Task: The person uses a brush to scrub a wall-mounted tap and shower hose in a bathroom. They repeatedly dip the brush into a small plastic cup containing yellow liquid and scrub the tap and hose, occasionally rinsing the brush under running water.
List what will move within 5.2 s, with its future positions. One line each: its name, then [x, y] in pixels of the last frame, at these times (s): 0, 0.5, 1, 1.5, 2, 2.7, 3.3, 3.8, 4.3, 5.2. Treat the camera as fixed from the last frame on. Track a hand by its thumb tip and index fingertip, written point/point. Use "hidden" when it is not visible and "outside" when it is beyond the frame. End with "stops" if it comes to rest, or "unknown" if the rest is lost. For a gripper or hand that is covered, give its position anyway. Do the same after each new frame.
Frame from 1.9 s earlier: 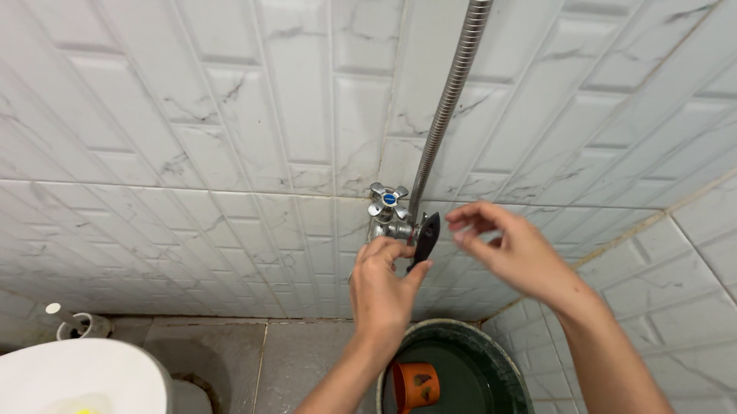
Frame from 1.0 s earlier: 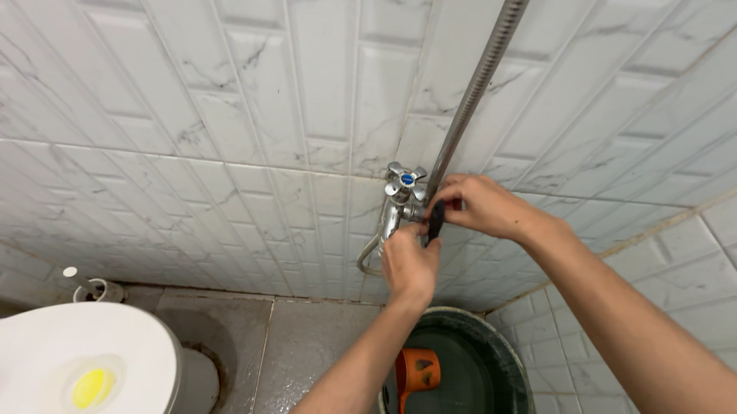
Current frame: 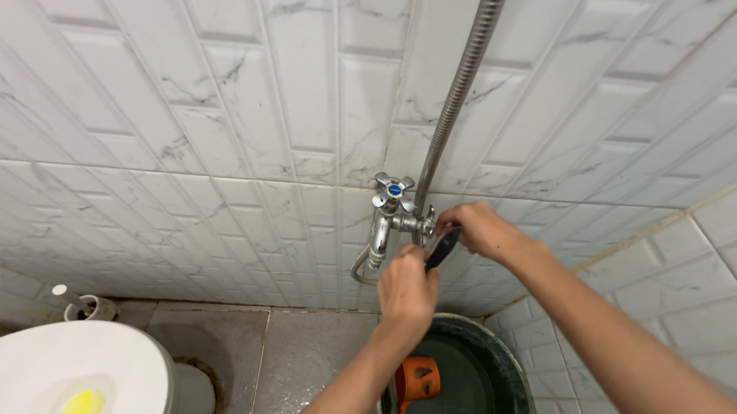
black-handled paintbrush: [436, 254] [431, 259] [383, 316] [470, 332] outside outside [366, 357] [62, 402] [65, 405] [359, 297]
thin red rubber band: hidden hidden [432, 303] [504, 342] outside hidden hidden hidden hidden hidden
left hand: [434, 271]/[427, 257] [427, 273]/[421, 264] [385, 332]/[378, 319] [471, 350]/[461, 336] outside outside [359, 372]/[355, 353] outside outside [147, 348]/[135, 318]
right hand: [460, 234]/[440, 231] [452, 245]/[442, 242] [446, 310]/[441, 302] [504, 335]/[505, 330] outside outside [353, 365]/[361, 359] [51, 402]/[64, 401] outside/[64, 411] [382, 285]/[358, 287]

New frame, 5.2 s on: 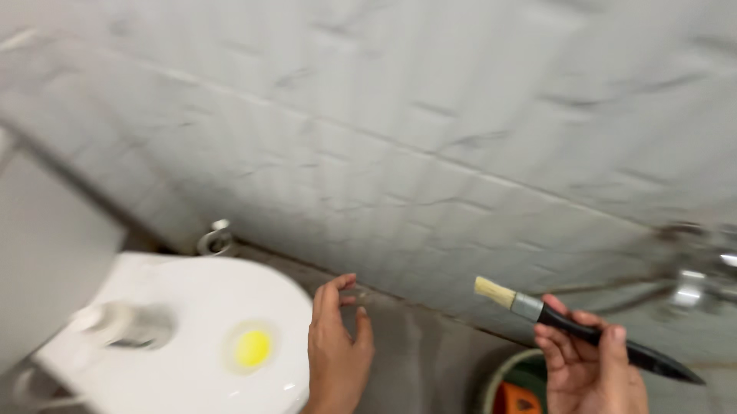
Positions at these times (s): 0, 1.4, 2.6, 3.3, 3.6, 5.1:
black-handled paintbrush: [582, 330] outside outside outside [728, 364] [717, 336]
ribbed metal shower hose: [616, 293] outside outside stops
left hand: [359, 313]/[351, 281] outside [680, 248]/[642, 235] [674, 245]/[623, 239] [671, 246]/[618, 241] [673, 249]/[611, 243]
right hand: [623, 329]/[580, 319] outside [726, 310]/[719, 289] [717, 322]/[714, 296] [703, 331]/[705, 300] [704, 313]/[697, 289]

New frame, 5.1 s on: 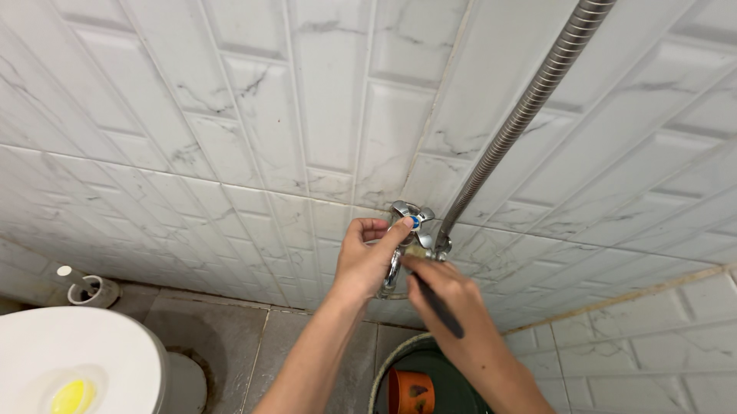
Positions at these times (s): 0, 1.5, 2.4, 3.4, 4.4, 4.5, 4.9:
black-handled paintbrush: [431, 297] [472, 197] [439, 196] [422, 193] [430, 209] [424, 199] [439, 206]
left hand: [407, 223]/[385, 226] [395, 240]/[388, 235] [402, 239]/[396, 237] [405, 240]/[393, 210] [341, 267]/[329, 225] [361, 256]/[349, 218] [398, 237]/[388, 235]
right hand: [420, 278]/[415, 256] [418, 223]/[423, 203] [418, 223]/[432, 214] [418, 213]/[411, 203] [407, 219]/[405, 212] [411, 215]/[406, 209] [419, 223]/[413, 211]

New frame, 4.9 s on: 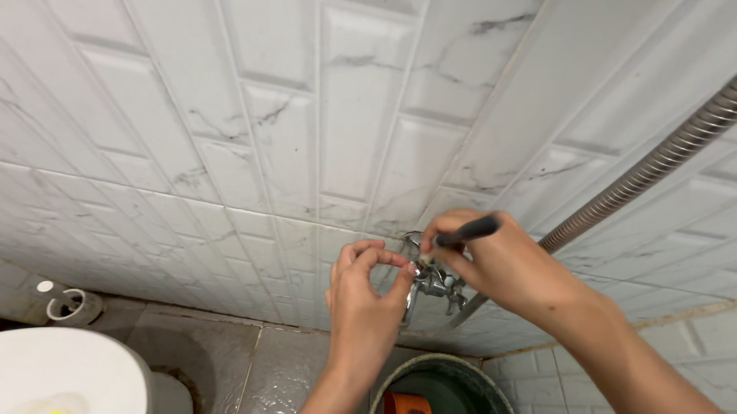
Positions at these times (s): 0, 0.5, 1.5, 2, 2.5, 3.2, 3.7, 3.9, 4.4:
black-handled paintbrush: [455, 237] [458, 244] [472, 246] [497, 260] [462, 264] [448, 269] [451, 266] [459, 265] [477, 274]
left hand: [409, 267]/[398, 264] [365, 274]/[358, 253] [372, 288]/[363, 262] [376, 286]/[366, 259] [376, 291]/[366, 264] [371, 297]/[362, 273] stops
right hand: [433, 255]/[427, 242] [428, 261]/[423, 250] [438, 255]/[438, 244] [442, 264]/[444, 253] [464, 280]/[436, 259] [450, 274]/[435, 258] [451, 274]/[431, 257] [452, 278]/[436, 262] [447, 283]/[425, 263]

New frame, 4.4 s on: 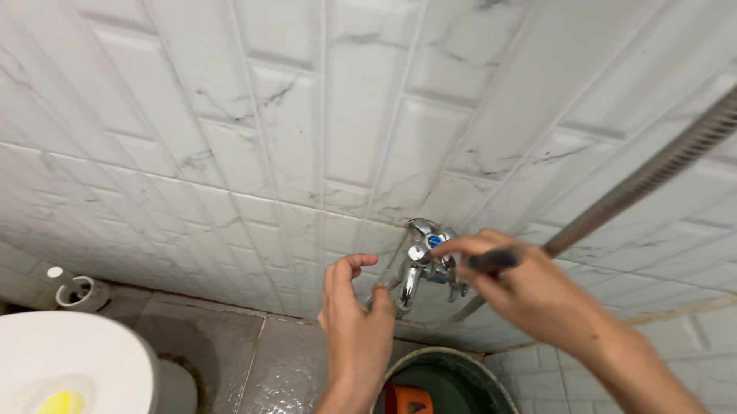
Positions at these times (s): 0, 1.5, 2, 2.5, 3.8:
black-handled paintbrush: [481, 262] [467, 209] [454, 200] [470, 205] [473, 207]
left hand: [376, 286]/[366, 259] [375, 292]/[364, 264] [375, 298]/[365, 270] [375, 301]/[364, 271] [349, 337]/[330, 301]
right hand: [452, 271]/[430, 251] [430, 241]/[434, 230] [425, 229]/[434, 219] [443, 236]/[449, 229] [444, 238]/[458, 235]

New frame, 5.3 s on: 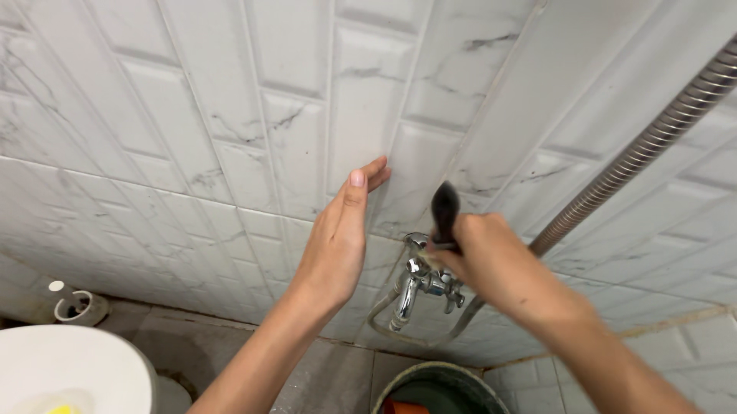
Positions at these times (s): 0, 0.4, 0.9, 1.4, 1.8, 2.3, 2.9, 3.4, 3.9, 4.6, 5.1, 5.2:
black-handled paintbrush: [443, 227] [447, 219] [514, 267] [427, 348] [152, 413] [87, 410] [292, 379] [516, 383] [507, 356] [486, 267] [489, 276] [506, 279]
ribbed metal shower hose: [564, 221] [564, 221] [564, 221] [564, 221] [564, 221] [564, 221] [564, 221] [524, 278] [391, 246] [411, 222] [403, 216] [400, 213]
left hand: [353, 173]/[380, 162] [356, 184]/[379, 172] [353, 210]/[374, 196] [179, 281]/[225, 253] outside outside outside [474, 331]/[447, 271] [403, 309]/[388, 301] [428, 253]/[402, 262] [414, 250]/[398, 258] [415, 252]/[397, 255]
right hand: [427, 251]/[436, 242] [428, 254]/[443, 248] [456, 272]/[457, 257] [380, 336]/[372, 335] outside outside/[67, 411] [280, 373]/[282, 362] [519, 353]/[515, 348] [519, 337]/[513, 331] [463, 281]/[462, 276] [477, 287]/[475, 279] [483, 287]/[485, 281]

